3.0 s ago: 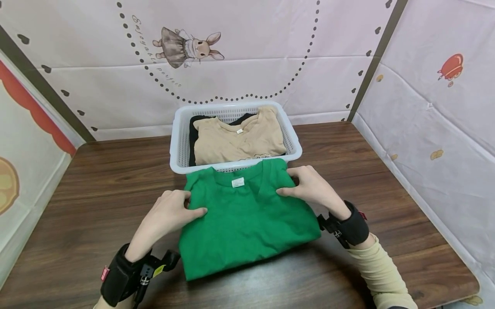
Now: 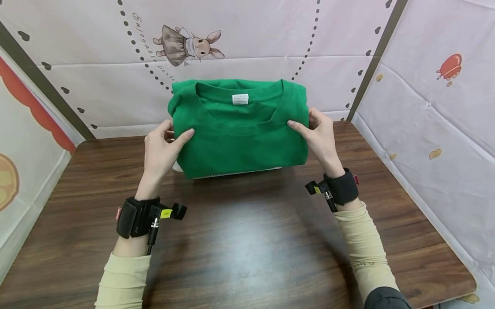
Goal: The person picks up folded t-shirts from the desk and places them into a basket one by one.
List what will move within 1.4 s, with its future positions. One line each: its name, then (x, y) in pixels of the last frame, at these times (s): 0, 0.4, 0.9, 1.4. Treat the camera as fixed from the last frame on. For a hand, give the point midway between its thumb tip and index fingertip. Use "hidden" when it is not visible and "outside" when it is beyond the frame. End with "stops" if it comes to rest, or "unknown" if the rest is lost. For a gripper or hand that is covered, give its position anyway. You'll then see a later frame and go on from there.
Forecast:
folded green t-shirt: (240, 130) (239, 118) (237, 120) (233, 127)
left hand: (179, 130) (179, 115) (182, 117) (183, 124)
right hand: (281, 120) (278, 106) (270, 108) (261, 114)

